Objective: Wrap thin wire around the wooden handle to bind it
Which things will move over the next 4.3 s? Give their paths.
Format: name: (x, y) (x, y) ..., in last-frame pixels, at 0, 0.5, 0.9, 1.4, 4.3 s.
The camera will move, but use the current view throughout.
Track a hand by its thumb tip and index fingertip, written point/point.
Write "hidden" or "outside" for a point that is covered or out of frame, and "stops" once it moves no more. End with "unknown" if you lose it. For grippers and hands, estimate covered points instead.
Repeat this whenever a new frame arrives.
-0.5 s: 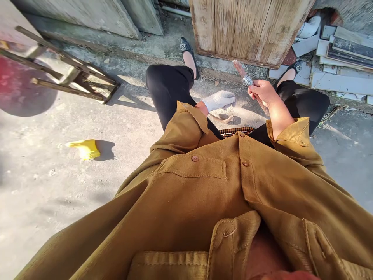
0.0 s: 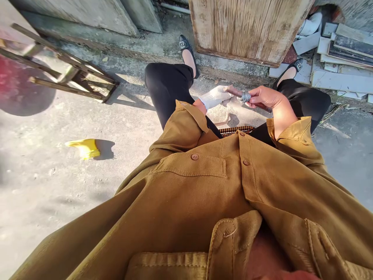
wooden tool handle: (248, 98) (248, 88) (246, 110) (248, 109) (249, 88)
thin metal wire: (245, 96) (245, 85) (241, 111) (243, 109) (245, 83)
right hand: (243, 106)/(249, 107) (244, 90)/(248, 93) (247, 114)/(249, 114) (247, 116)/(252, 114) (241, 88)/(248, 92)

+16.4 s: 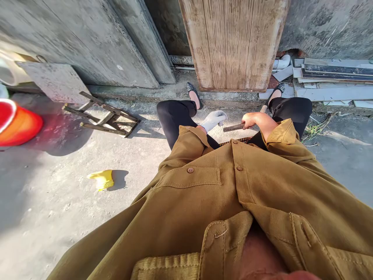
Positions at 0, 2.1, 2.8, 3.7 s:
wooden tool handle: (241, 126) (243, 117) (241, 117) hidden
left hand: (225, 118)/(226, 119) (215, 95)/(217, 96) (229, 102)/(233, 104) (223, 110)/(226, 112)
right hand: (245, 130)/(245, 130) (243, 121)/(245, 118) (238, 122)/(241, 116) unknown

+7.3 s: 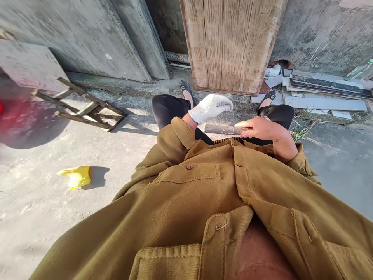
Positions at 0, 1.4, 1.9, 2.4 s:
wooden tool handle: (236, 130) (245, 109) (246, 122) (248, 111)
thin metal wire: (233, 120) (247, 112) (243, 121) (250, 112)
left hand: (228, 108)/(230, 112) (232, 121)/(235, 125) (228, 117)/(229, 120) unknown
right hand: (240, 134)/(237, 134) (244, 119)/(242, 113) (245, 127)/(244, 123) (248, 121)/(243, 119)

